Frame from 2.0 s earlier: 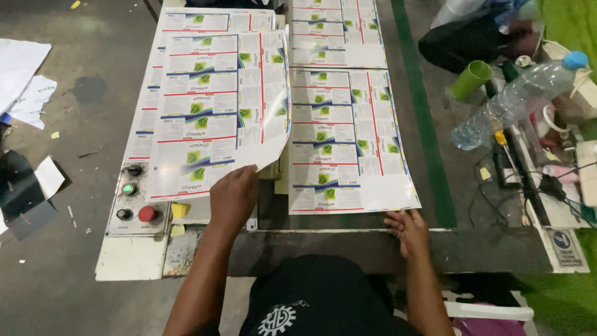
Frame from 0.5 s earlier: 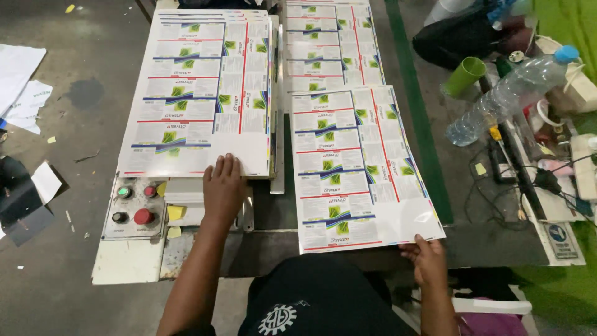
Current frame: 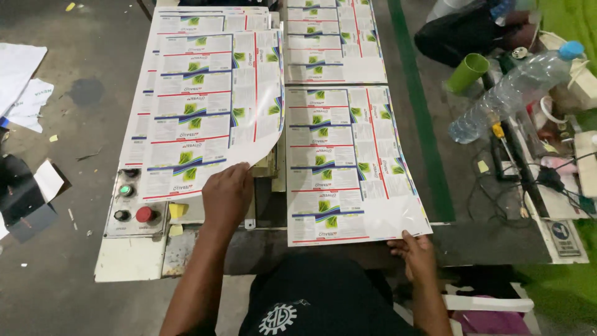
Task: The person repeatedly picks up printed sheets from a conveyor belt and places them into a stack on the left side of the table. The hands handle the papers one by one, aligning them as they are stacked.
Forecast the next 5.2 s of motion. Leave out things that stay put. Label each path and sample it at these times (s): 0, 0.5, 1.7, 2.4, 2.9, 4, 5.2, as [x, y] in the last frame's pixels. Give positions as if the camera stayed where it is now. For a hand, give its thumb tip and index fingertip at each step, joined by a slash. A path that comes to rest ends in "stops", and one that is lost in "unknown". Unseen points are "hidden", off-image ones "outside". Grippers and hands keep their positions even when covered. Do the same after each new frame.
printed label sheet: [349, 161] [323, 48] [323, 48] [323, 48] [323, 48] [323, 48] hidden
printed label sheet: [216, 110] [216, 120] [340, 157] [345, 155] [341, 128] [316, 3] [316, 3]
printed label sheet: [213, 23] [213, 23] [213, 23] [207, 108] [204, 109] [276, 156] [339, 137]
printed label sheet: hidden hidden hidden [204, 19] [204, 19] [204, 19] [198, 85]
left hand: [249, 171]/[247, 167] [257, 183]/[254, 177] [252, 166]/[240, 148] [243, 175]/[242, 167] [246, 179]/[244, 170] [307, 205]/[301, 187] [239, 166]/[240, 156]
right hand: [405, 232]/[404, 226] [398, 206]/[399, 197] [411, 225]/[409, 221] [406, 224]/[403, 219] [396, 188]/[393, 186] [371, 206]/[367, 205] [392, 192]/[390, 189]

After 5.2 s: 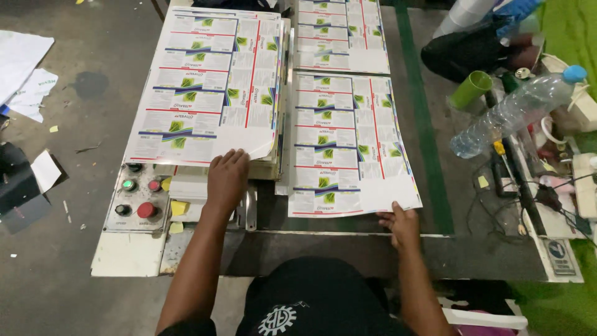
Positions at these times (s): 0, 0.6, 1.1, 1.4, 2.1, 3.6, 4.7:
printed label sheet: [349, 143] [344, 94] [344, 94] [344, 94] [344, 94] [344, 94] hidden
printed label sheet: [211, 84] [246, 132] [294, 161] [331, 165] [349, 157] [335, 25] [335, 25]
printed label sheet: hidden [204, 80] [204, 80] [204, 80] [215, 98] [330, 166] [345, 144]
printed label sheet: hidden hidden hidden hidden [222, 17] [222, 17] [220, 110]
left hand: [245, 166]/[246, 157] [306, 208]/[305, 202] [302, 195]/[298, 186] [259, 171]/[244, 148] [247, 169]/[246, 167] [260, 169]/[246, 149] [260, 180]/[257, 174]
right hand: [394, 202]/[391, 198] [355, 218]/[350, 209] [379, 219]/[374, 215] [410, 229]/[408, 229] [411, 230]/[410, 229] [410, 228]/[407, 225] [403, 207]/[400, 209]

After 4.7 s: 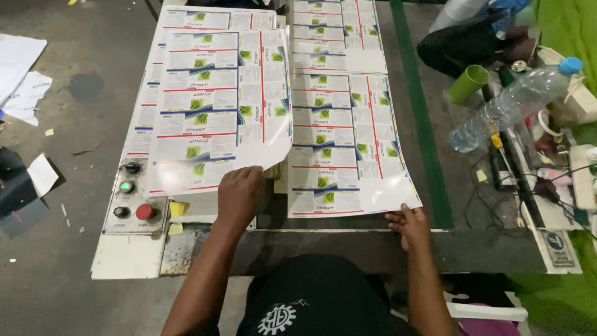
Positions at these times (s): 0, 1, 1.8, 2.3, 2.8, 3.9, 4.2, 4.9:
printed label sheet: [348, 143] [345, 35] [345, 35] [345, 35] [345, 35] [345, 35] hidden hidden
printed label sheet: [222, 108] [309, 165] [365, 169] [352, 148] [351, 42] stops
printed label sheet: [218, 19] [218, 19] [217, 99] [223, 109] [251, 137] [366, 169] [364, 168] [352, 39]
printed label sheet: hidden hidden [222, 22] [222, 22] [222, 22] [213, 87] [223, 105] [235, 117]
left hand: [262, 179]/[259, 173] [296, 191]/[295, 180] [246, 165]/[246, 160] [260, 178]/[259, 169] [308, 208]/[307, 199] [246, 173]/[241, 155] [251, 172]/[250, 164] [263, 181]/[262, 173]
right hand: [405, 205]/[402, 207] [387, 221]/[380, 222] [419, 243]/[415, 240] [400, 208]/[397, 207] [371, 221]/[368, 211] [428, 241]/[425, 237] [420, 245]/[417, 241] [402, 212]/[401, 204]

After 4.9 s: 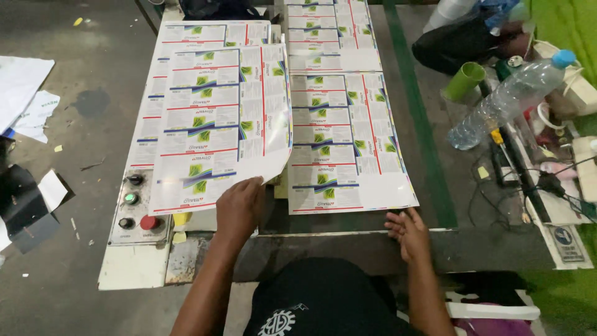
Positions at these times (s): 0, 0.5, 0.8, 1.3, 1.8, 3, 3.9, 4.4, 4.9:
printed label sheet: [226, 126] [274, 163] [296, 167] [356, 165] [354, 170] [314, 42] stops
printed label sheet: [215, 35] [215, 35] [215, 35] [215, 35] [216, 117] [268, 164] [351, 171] [345, 165] [326, 130]
printed label sheet: hidden hidden hidden hidden [197, 88] [197, 88] [197, 88] [211, 114] [206, 134]
left hand: [260, 188]/[259, 179] [338, 228]/[333, 218] [307, 203]/[301, 184] [255, 183]/[238, 155] [250, 181]/[250, 172] [336, 234]/[331, 214] [243, 178]/[237, 164] [250, 179]/[248, 175] [267, 192]/[265, 186]
right hand: [403, 212]/[401, 204] [347, 225]/[339, 220] [376, 221]/[370, 218] [423, 233]/[420, 227] [417, 242]/[416, 235] [352, 220]/[348, 215] [429, 240]/[427, 242] [416, 233]/[415, 233] [406, 224]/[409, 214]

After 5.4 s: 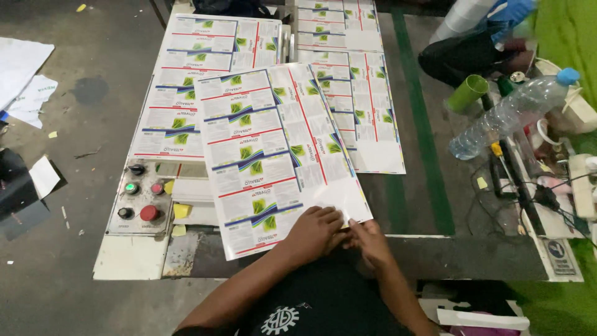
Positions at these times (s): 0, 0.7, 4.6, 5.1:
printed label sheet: [278, 157] [352, 164] [347, 21] [347, 21]
printed label sheet: hidden hidden [233, 73] [221, 78]
left hand: [343, 237]/[337, 228] [258, 179]/[240, 148] unknown
right hand: [351, 221]/[351, 225] [418, 236]/[415, 237] [343, 180]/[338, 181] [283, 148]/[288, 153]

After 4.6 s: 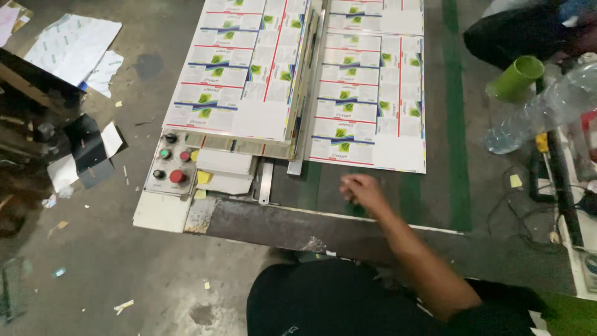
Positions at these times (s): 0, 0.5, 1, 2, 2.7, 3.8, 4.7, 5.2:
printed label sheet: [241, 65] [226, 70] [222, 68] [317, 94] [368, 92] outside stops
printed label sheet: hidden hidden hidden [229, 68] [229, 68] [265, 107] [362, 128] [363, 84]
printed label sheet: hidden hidden hidden hidden hidden [175, 49] [219, 71] [220, 73]
right hand: [347, 178]/[344, 179] [286, 141]/[293, 147] [287, 138]/[292, 146] [351, 176]/[355, 170] [388, 145]/[390, 140] [321, 184]/[316, 185] [407, 195]/[404, 191] [403, 144]/[403, 142]

